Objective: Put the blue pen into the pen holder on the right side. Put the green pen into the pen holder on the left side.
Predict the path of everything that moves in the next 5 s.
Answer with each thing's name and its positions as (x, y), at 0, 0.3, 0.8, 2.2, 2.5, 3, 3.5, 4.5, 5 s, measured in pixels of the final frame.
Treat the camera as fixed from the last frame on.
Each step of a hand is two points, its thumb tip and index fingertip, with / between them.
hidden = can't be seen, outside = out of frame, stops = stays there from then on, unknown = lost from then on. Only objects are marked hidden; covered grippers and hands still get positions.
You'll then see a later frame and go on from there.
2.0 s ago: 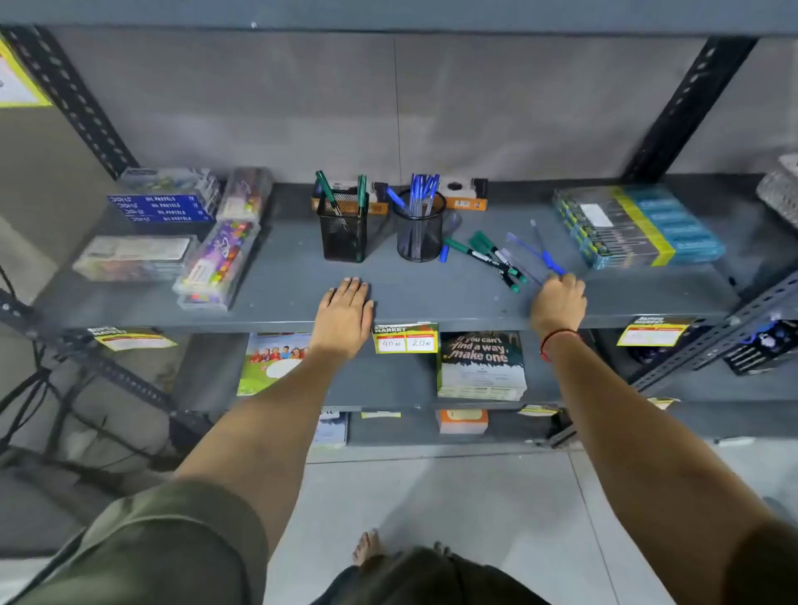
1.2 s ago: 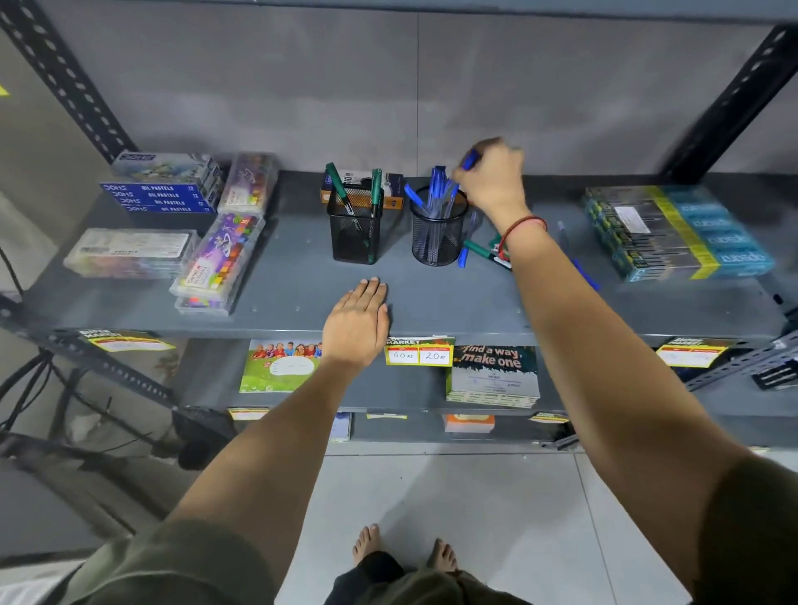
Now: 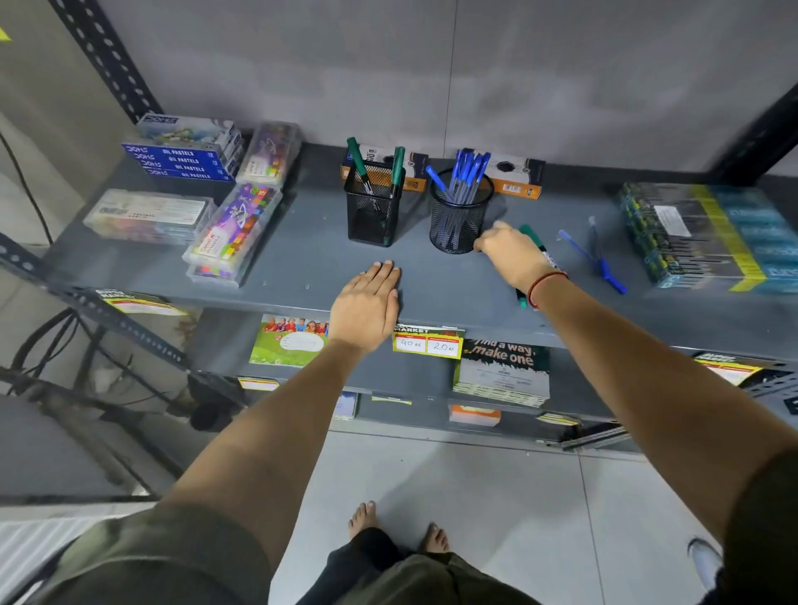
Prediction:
blue ballpoint pen: (483, 233) (480, 232) (486, 157) hidden hidden hidden hidden hidden hidden
blue ballpoint pen: (594, 262) (594, 262) (594, 262) (522, 120) hidden hidden hidden hidden hidden
blue ballpoint pen: (598, 247) (598, 247) (598, 247) hidden hidden (578, 264) (607, 191) hidden hidden
right hand: (511, 253)/(484, 246) (488, 230)/(475, 223) (500, 129)/(504, 119) (521, 95)/(526, 116) (501, 138)/(508, 136) (578, 276)/(603, 273) (608, 191)/(616, 191) (545, 207)/(543, 204) (506, 247)/(518, 248)

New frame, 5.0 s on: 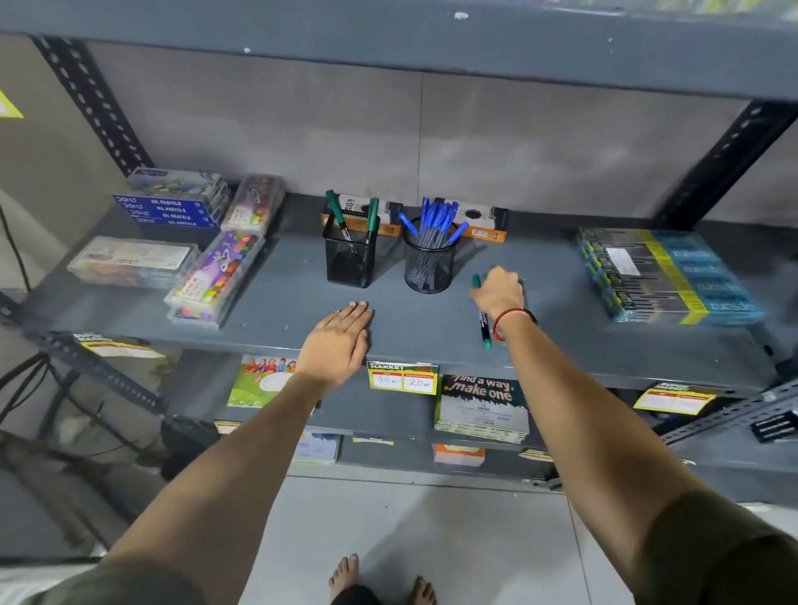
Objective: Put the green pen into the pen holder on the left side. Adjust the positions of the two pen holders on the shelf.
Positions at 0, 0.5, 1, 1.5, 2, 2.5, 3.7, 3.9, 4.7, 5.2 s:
green marker pen: (481, 312) (428, 187) (365, 228) (371, 230) (371, 230) hidden hidden hidden hidden hidden
green marker pen: (508, 305) (508, 305) (508, 305) (506, 298) (485, 278) (362, 202) hidden hidden hidden hidden
green marker pen: (517, 298) (517, 298) (517, 298) (517, 298) (517, 298) (517, 298) (412, 306) (359, 213) hidden hidden
left hand: (363, 330)/(366, 314) (321, 323)/(322, 314) (319, 326)/(322, 315) (318, 327)/(322, 313) (319, 327)/(323, 313) (317, 326)/(322, 312) (319, 326)/(322, 310) (319, 326)/(323, 311) (379, 256)/(312, 225) (377, 260)/(332, 245)
right hand: (476, 287)/(487, 287) (444, 166)/(472, 136) (377, 210)/(381, 187) (496, 285)/(504, 277) (486, 259)/(486, 272) (370, 190)/(377, 176) (402, 286)/(404, 291) (364, 201)/(378, 193) (425, 237)/(479, 222) (411, 255)/(456, 234)

